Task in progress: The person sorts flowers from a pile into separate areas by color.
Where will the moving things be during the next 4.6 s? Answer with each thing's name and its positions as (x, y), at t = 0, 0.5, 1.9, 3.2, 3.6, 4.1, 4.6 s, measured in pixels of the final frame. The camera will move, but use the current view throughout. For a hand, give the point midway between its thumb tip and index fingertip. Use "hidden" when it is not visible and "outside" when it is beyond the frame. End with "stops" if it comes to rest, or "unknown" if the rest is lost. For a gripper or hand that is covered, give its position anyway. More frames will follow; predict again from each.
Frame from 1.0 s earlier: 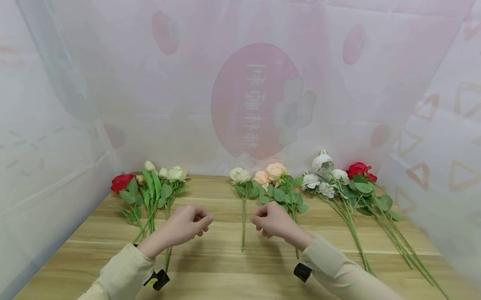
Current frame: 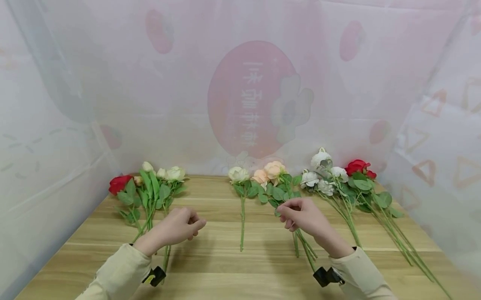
long-stemmed cream rose: (167, 205) (167, 205) (176, 209) (225, 205) (229, 206) (232, 210) (241, 206)
left hand: (197, 226) (188, 220) (170, 225) (223, 228) (231, 233) (223, 222) (208, 211)
right hand: (270, 210) (274, 208) (271, 211) (244, 239) (231, 258) (230, 259) (242, 234)

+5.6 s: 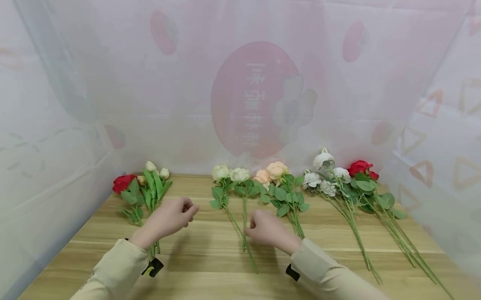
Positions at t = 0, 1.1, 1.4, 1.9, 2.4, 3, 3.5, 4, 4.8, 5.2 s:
white tulip: (158, 202) (158, 202) (159, 202) (184, 197) (232, 200) (248, 211) (232, 204) (207, 206) (211, 201) (211, 201)
left hand: (191, 211) (146, 215) (149, 214) (175, 210) (220, 223) (234, 238) (208, 235) (190, 244) (181, 241) (162, 215)
right hand: (245, 231) (264, 228) (265, 226) (265, 226) (256, 227) (237, 222) (224, 219) (206, 214) (215, 190) (247, 194)

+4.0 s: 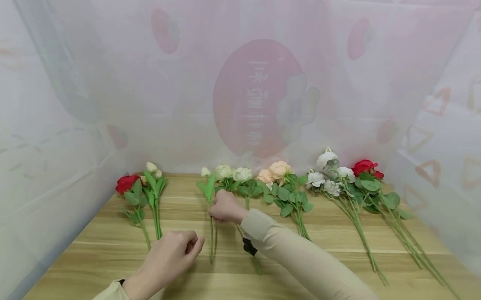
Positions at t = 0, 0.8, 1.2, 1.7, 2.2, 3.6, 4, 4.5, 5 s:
yellow tulip: (156, 199) (156, 199) (156, 199) (156, 199) (158, 198) (165, 198) (192, 185) (225, 203) (228, 205)
left hand: (193, 245) (184, 242) (165, 216) (154, 208) (150, 213) (157, 200) (188, 194) (222, 212) (227, 215)
right hand: (209, 215) (218, 190) (250, 195) (273, 208) (274, 209) (271, 213) (265, 217) (237, 241) (229, 248)

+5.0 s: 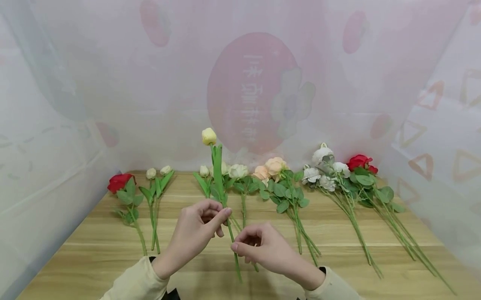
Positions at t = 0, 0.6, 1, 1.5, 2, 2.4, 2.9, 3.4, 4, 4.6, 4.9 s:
yellow tulip: (224, 203) (224, 204) (218, 205) (210, 200) (202, 205) (198, 204) stops
white tulip: (158, 203) (158, 203) (158, 203) (158, 203) (158, 203) (158, 203) (158, 203) (158, 203) (153, 205) (174, 188) (195, 181)
left hand: (224, 213) (223, 212) (191, 225) (176, 230) (173, 234) (166, 234) (147, 213) (148, 215) (146, 213) (165, 204) (188, 200)
right hand: (226, 246) (227, 245) (221, 236) (216, 215) (202, 220) (204, 221) (238, 221) (253, 221) (255, 219) (252, 218) (246, 216)

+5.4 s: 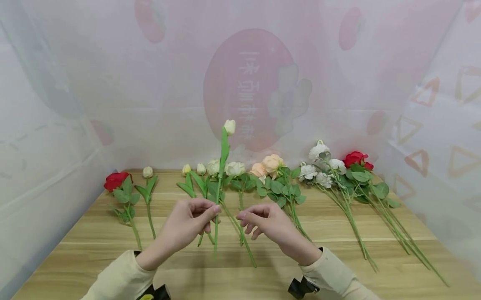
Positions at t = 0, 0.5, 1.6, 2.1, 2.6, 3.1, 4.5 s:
white tulip: (219, 185) (239, 201) (210, 196) (202, 201) (200, 204) stops
left hand: (215, 211) (231, 229) (159, 212) (154, 213) (151, 214) (149, 214) (144, 212)
right hand: (233, 215) (229, 216) (210, 203) (202, 201) (209, 197) (243, 207) (263, 214)

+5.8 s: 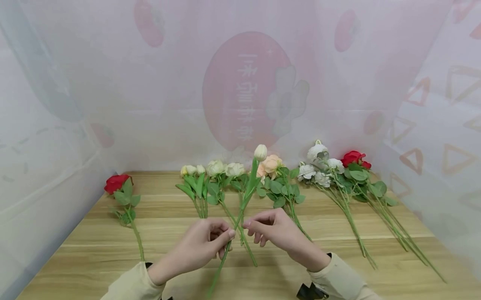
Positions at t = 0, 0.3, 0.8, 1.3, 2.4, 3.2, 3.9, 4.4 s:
white tulip: (240, 215) (243, 215) (225, 211) (203, 202) (200, 199) stops
left hand: (229, 238) (232, 241) (205, 228) (178, 222) (173, 229) (177, 232) (186, 231) (154, 201)
right hand: (239, 224) (235, 225) (218, 212) (204, 201) (198, 202) (252, 202) (280, 213) (282, 213)

